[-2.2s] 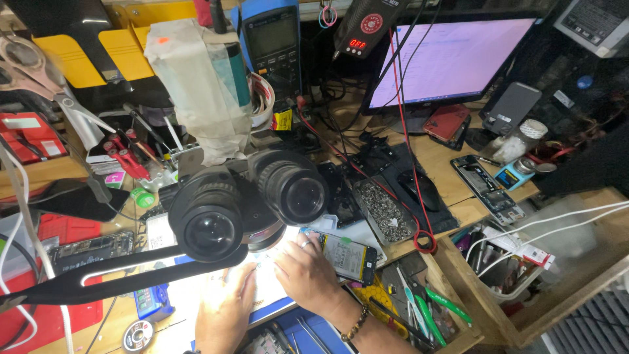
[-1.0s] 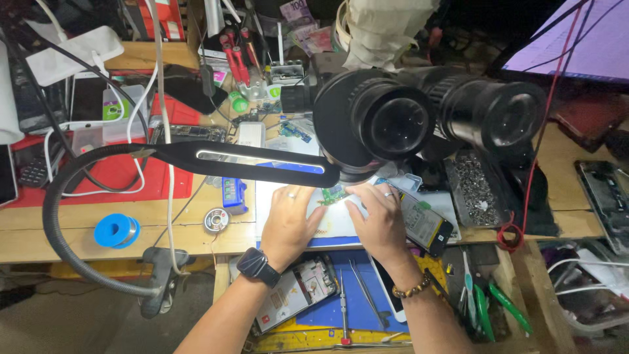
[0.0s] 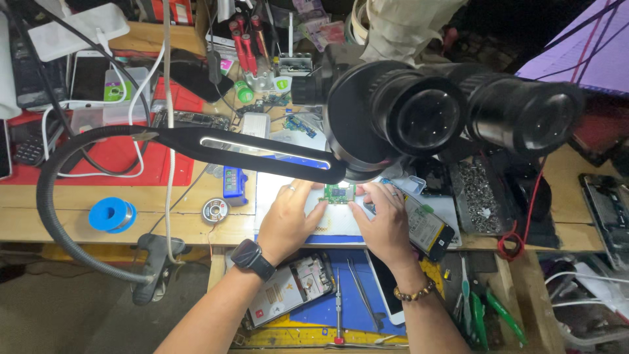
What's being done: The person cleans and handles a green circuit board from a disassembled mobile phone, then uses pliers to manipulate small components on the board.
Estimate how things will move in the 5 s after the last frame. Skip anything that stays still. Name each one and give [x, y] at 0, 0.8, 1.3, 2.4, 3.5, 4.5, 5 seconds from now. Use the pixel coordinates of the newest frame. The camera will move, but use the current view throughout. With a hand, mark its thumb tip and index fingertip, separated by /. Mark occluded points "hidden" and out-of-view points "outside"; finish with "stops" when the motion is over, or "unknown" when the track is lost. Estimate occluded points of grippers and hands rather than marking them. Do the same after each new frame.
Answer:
left hand: [323, 204]/[320, 183] [334, 177]/[334, 168] [329, 185]/[327, 177] [330, 205]/[318, 191] [327, 201]/[325, 194] [324, 203]/[322, 188] [319, 196]/[321, 189]
right hand: [351, 205]/[358, 191] [350, 204]/[356, 188] [350, 204]/[356, 187] [349, 203]/[353, 186] [357, 206]/[361, 203] [354, 202]/[361, 201] [358, 187]/[360, 185]

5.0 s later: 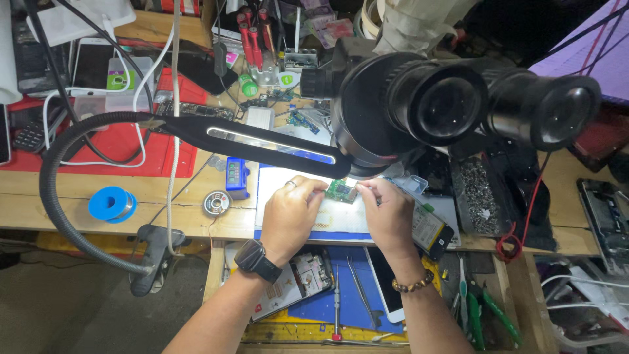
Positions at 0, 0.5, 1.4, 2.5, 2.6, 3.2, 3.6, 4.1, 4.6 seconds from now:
left hand: [322, 194]/[324, 187] [323, 196]/[324, 192] [325, 202]/[323, 195] [279, 316]/[271, 277] [278, 317]/[271, 277] [276, 317]/[271, 275] [276, 318]/[269, 272] [281, 321]/[269, 269] [283, 316]/[271, 269]
right hand: [361, 186]/[362, 185] [360, 209]/[362, 201] [355, 217]/[357, 210] [338, 265]/[340, 256] [336, 274]/[337, 262] [327, 300]/[329, 278] [327, 298]/[328, 276] [327, 297]/[328, 274] [346, 239]/[348, 222]

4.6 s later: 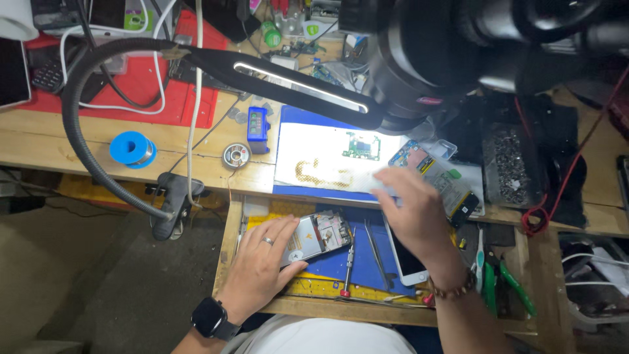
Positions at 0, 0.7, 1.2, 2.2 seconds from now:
small green circuit board: [362, 147] [365, 151] [335, 224] [330, 216]
right hand: [371, 195]/[376, 178] [373, 164]/[384, 142] [345, 246]/[357, 219] [333, 237]/[347, 216]

